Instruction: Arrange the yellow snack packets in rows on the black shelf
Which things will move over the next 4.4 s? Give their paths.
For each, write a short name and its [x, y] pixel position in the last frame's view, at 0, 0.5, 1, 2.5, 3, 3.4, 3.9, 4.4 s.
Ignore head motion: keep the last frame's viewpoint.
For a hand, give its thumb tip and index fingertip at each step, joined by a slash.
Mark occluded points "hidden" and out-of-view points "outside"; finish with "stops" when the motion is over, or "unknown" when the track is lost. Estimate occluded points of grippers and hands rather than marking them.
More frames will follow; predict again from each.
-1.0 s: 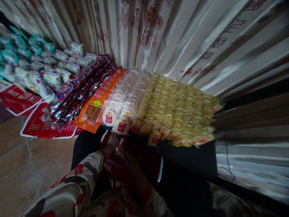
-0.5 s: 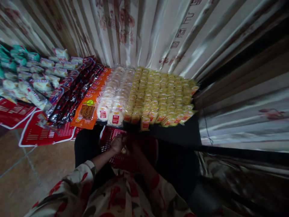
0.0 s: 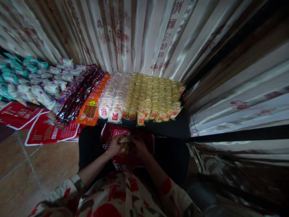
yellow snack packet: [125, 140] [133, 141] [144, 138] [198, 94] [196, 88] [189, 92] hidden hidden
left hand: [123, 144]/[124, 137] [128, 146]/[131, 137] [138, 138]/[138, 137] [198, 94]/[201, 88] [194, 90]/[195, 86] [186, 92]/[186, 89] [186, 88]/[186, 88] [185, 89]/[185, 90]
right hand: [131, 138]/[132, 136] [140, 143]/[138, 140] unknown

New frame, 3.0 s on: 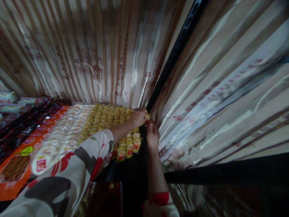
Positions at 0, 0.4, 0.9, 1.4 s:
left hand: [146, 119]/[147, 115] [142, 120]/[142, 117] [141, 116]/[142, 116] [141, 117]/[142, 117]

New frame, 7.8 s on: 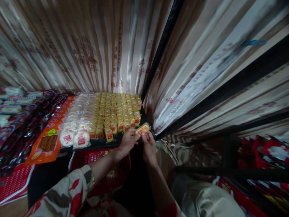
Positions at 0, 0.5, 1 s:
yellow snack packet: [143, 129] [145, 110] [145, 100]
left hand: [139, 134]/[137, 131] [147, 110]/[147, 106] [144, 100]/[144, 97]
right hand: [142, 133]/[143, 129] [147, 114]/[149, 109] [149, 110]/[146, 107]

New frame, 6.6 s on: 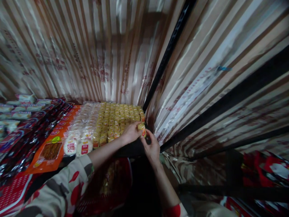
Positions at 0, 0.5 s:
yellow snack packet: [142, 130] [148, 114]
left hand: [141, 131]/[141, 123] [146, 115]/[146, 110]
right hand: [143, 136]/[145, 130] [151, 123]/[150, 120]

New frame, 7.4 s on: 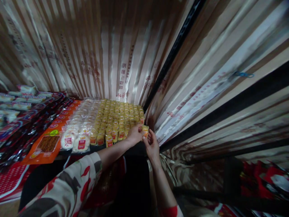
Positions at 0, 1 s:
yellow snack packet: [145, 131] [147, 121]
left hand: [143, 133]/[145, 128] [146, 121]/[147, 120]
right hand: [144, 136]/[148, 129] [147, 127]/[149, 121]

